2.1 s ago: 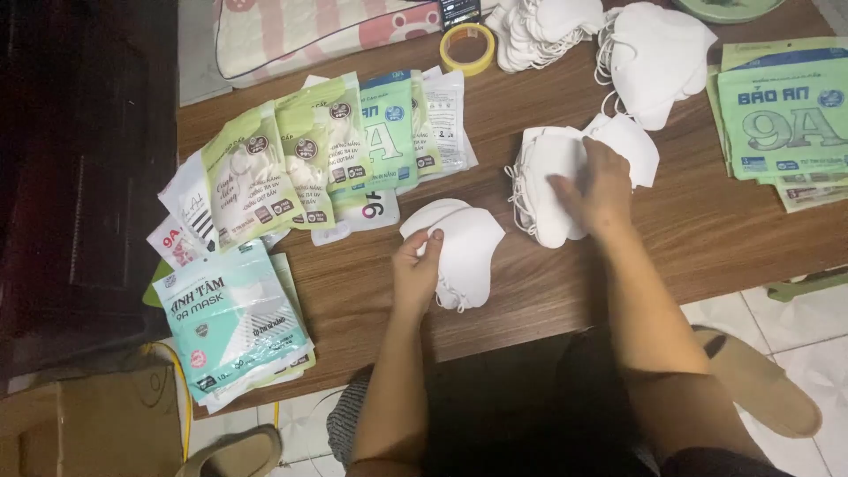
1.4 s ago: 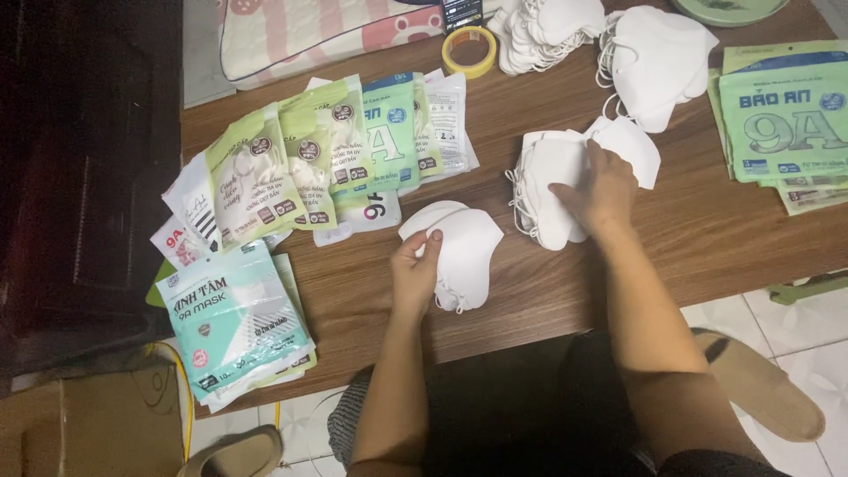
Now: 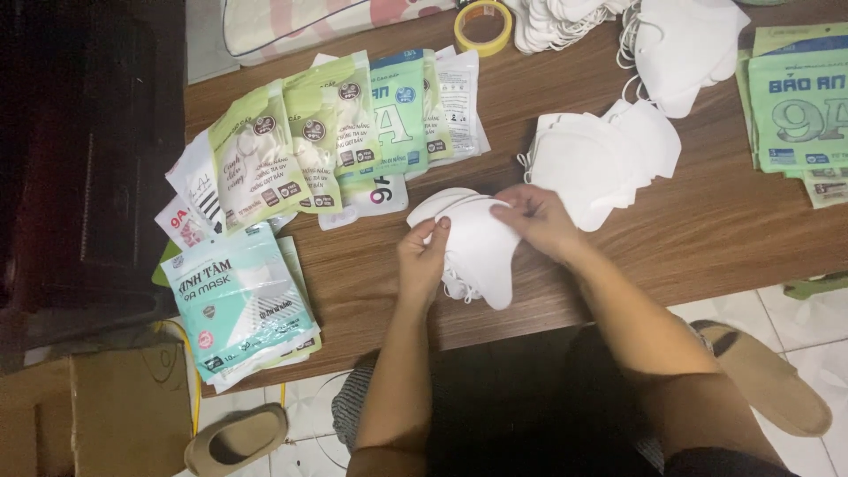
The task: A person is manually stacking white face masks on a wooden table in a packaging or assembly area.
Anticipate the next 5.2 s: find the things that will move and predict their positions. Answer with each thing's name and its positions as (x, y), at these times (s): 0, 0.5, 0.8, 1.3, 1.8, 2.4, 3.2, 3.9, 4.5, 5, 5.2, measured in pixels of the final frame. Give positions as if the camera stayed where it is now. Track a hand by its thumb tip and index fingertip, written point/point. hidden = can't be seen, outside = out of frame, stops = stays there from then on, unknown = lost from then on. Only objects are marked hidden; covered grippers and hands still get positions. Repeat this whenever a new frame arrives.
white folded face mask: (574, 170) (574, 170) (566, 181) (555, 187) (485, 243) (485, 251) (478, 247) (477, 246) hidden hidden hidden
white folded face mask: hidden hidden hidden hidden (575, 173) (575, 173) (575, 173) (568, 179) (487, 243) stops
right hand: (491, 213)/(495, 201) (565, 177)/(586, 140) (569, 180)/(595, 140) (560, 171)/(573, 148) (494, 221)/(493, 193) (486, 227)/(487, 191) (569, 176)/(605, 130) (590, 147)/(590, 127) (495, 210)/(490, 206) (491, 213)/(488, 206) (556, 165)/(563, 148)

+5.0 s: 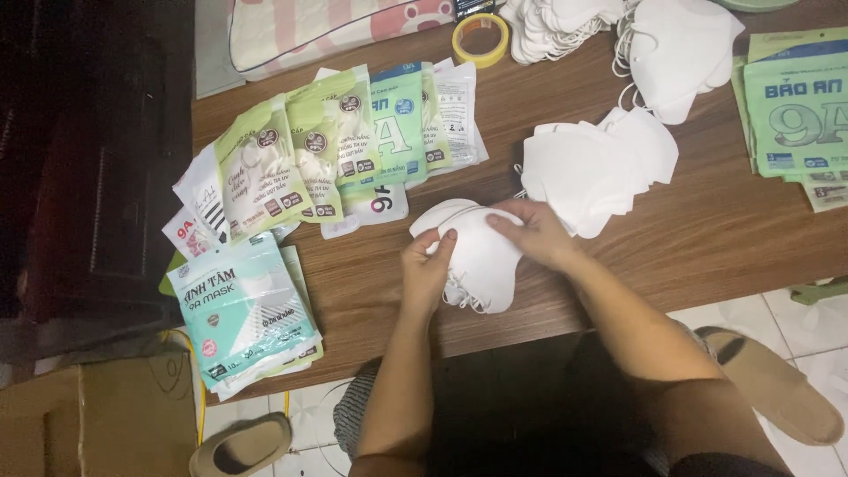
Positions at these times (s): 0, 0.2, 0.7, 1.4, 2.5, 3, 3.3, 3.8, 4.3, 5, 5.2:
white folded face mask: (563, 178) (563, 178) (560, 181) (476, 237) (477, 253) (472, 247) (455, 247) hidden hidden hidden hidden
white folded face mask: hidden hidden hidden (567, 179) (567, 179) (558, 183) (507, 240) (478, 256) (489, 256) (472, 244) (474, 244)
left hand: (454, 230)/(455, 230) (453, 232)/(455, 231) (458, 235)/(459, 233) (433, 225)/(436, 224) (456, 236)/(456, 233) (442, 230)/(447, 229) (435, 227)/(442, 226) (444, 228)/(449, 226) (481, 250)/(483, 231) (454, 237)/(455, 222) (456, 237)/(457, 222)
right hand: (489, 221)/(486, 214) (552, 173)/(559, 157) (571, 180)/(602, 135) (499, 213)/(499, 208) (574, 179)/(605, 147) (581, 162)/(589, 153) (514, 205)/(520, 194) (481, 232)/(495, 195) (488, 225)/(493, 213) (572, 182)/(604, 139) (573, 181)/(611, 137)

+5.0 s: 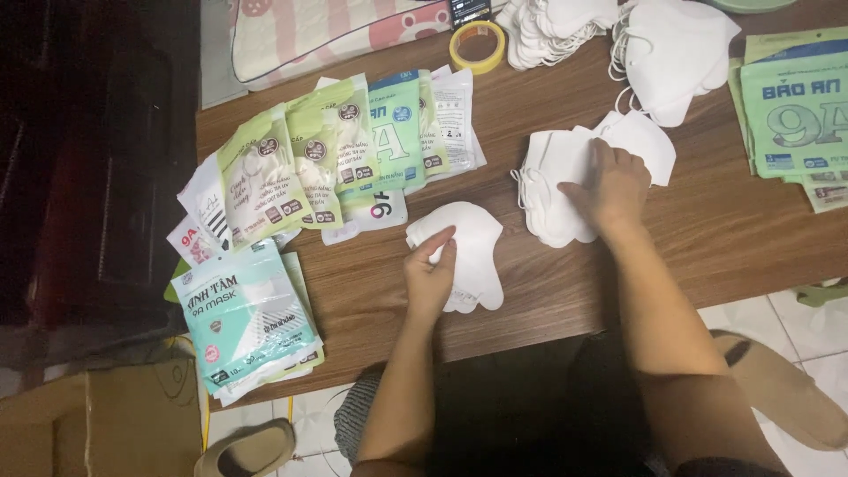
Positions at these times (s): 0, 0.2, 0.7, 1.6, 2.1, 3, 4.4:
white folded face mask: (563, 183) (563, 183) (567, 183) (479, 262) (485, 266) (480, 262) hidden
white folded face mask: hidden hidden hidden (568, 181) (568, 181) (536, 182) (477, 261)
right hand: (569, 186)/(600, 143) (570, 185)/(606, 142) (578, 170)/(591, 139) (545, 188)/(554, 167) (572, 186)/(595, 145) (567, 169)/(568, 163) (575, 186)/(594, 150)

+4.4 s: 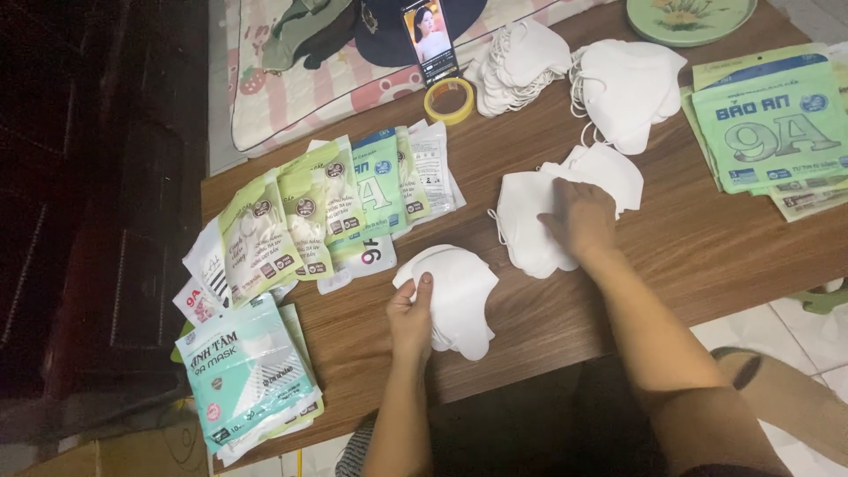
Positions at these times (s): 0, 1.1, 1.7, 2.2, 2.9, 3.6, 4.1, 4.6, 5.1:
white folded face mask: (534, 221) (507, 239) (464, 296) (462, 297) (448, 292) hidden hidden hidden hidden
white folded face mask: hidden hidden (525, 215) (525, 215) (491, 250) (452, 290) (461, 295) (450, 293) (449, 296)
left hand: (428, 274)/(434, 274) (425, 275)/(434, 275) (433, 276)/(439, 275) (433, 278)/(436, 278) (427, 272)/(431, 272) (433, 275)/(438, 270) (452, 286)/(455, 269) (433, 282)/(435, 268) (432, 283)/(434, 269)
right hand: (549, 217)/(562, 183) (532, 205)/(532, 199) (501, 230)/(500, 219) (541, 216)/(550, 181) (511, 218)/(509, 211) (460, 262)/(479, 229) (476, 256)/(472, 236) (544, 220)/(557, 184) (541, 221)/(557, 188)

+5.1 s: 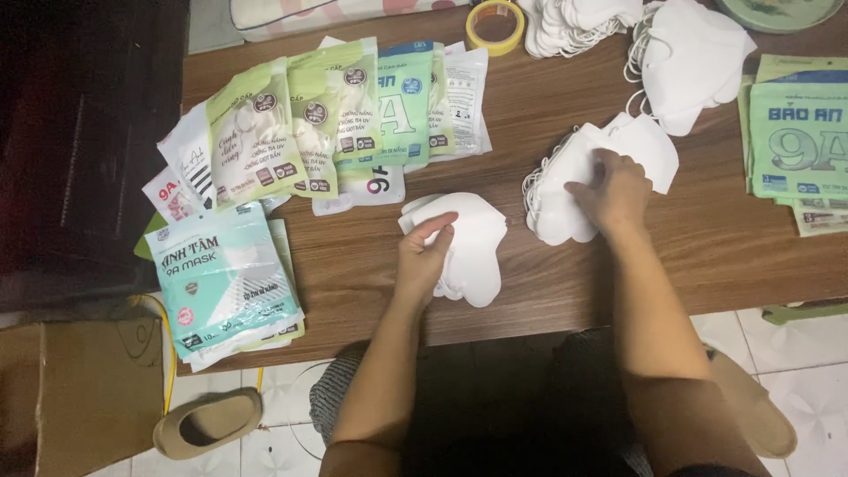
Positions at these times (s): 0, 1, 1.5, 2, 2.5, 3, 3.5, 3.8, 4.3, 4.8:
white folded face mask: (564, 186) (566, 186) (545, 216) (485, 260) (479, 259) (478, 258) (478, 258) (464, 254) hidden hidden
white folded face mask: hidden hidden hidden (578, 185) (578, 185) (578, 185) (571, 189) (541, 237) (494, 266) (488, 261)
left hand: (448, 227)/(452, 213) (447, 227)/(450, 215) (445, 222)/(447, 213) (463, 232)/(465, 229) (449, 227)/(452, 226) (449, 227)/(451, 224) (449, 226)/(451, 225) (442, 223)/(447, 223) (464, 229)/(466, 228) (454, 227)/(458, 226)
right hand: (572, 186)/(599, 153) (575, 187)/(601, 144) (560, 183)/(559, 171) (506, 211)/(503, 201) (581, 192)/(609, 153) (583, 187)/(610, 142) (589, 171)/(596, 156) (539, 208)/(543, 183) (485, 240)/(486, 218) (586, 187)/(613, 150)

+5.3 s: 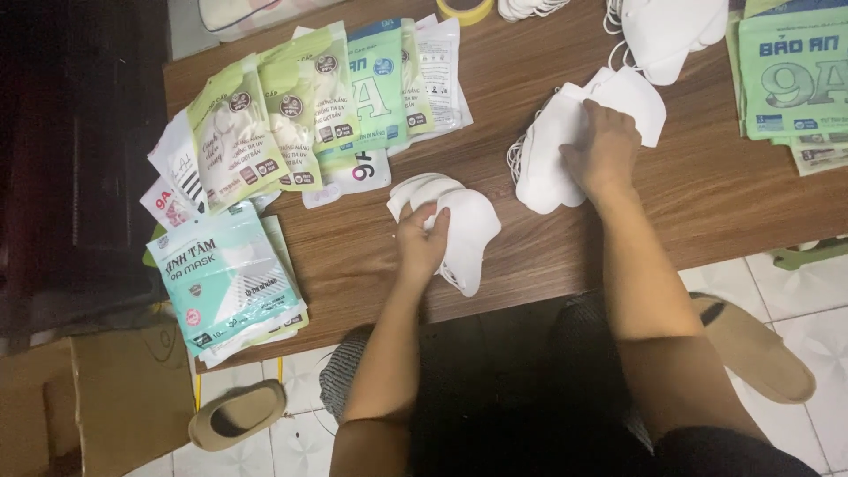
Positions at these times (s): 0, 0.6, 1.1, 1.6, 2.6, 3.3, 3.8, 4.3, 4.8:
stack of white face masks: (448, 229) (444, 225) (441, 228) (438, 229) (429, 224) (432, 228) (429, 226) (441, 228) (465, 213)
white folded face mask: (464, 237) (453, 224) hidden hidden hidden hidden hidden hidden hidden
white folded face mask: (550, 154) (533, 167) (474, 222) (469, 236) (473, 229) (437, 234) (431, 235) (451, 242) (471, 233)
left hand: (444, 211)/(441, 209) (421, 201)/(426, 201) (438, 202)/(449, 199) (458, 211)/(463, 207) (468, 212)/(443, 186) (420, 211)/(426, 193) (413, 214)/(413, 195) (426, 216)/(428, 209) (458, 192)/(458, 190)
right hand: (568, 150)/(589, 104) (563, 127)/(569, 117) (490, 178)/(493, 171) (477, 192)/(477, 185) (484, 176)/(486, 173) (484, 170)/(481, 166) (485, 184)/(489, 166) (554, 153)/(585, 89) (555, 161)/(570, 112)

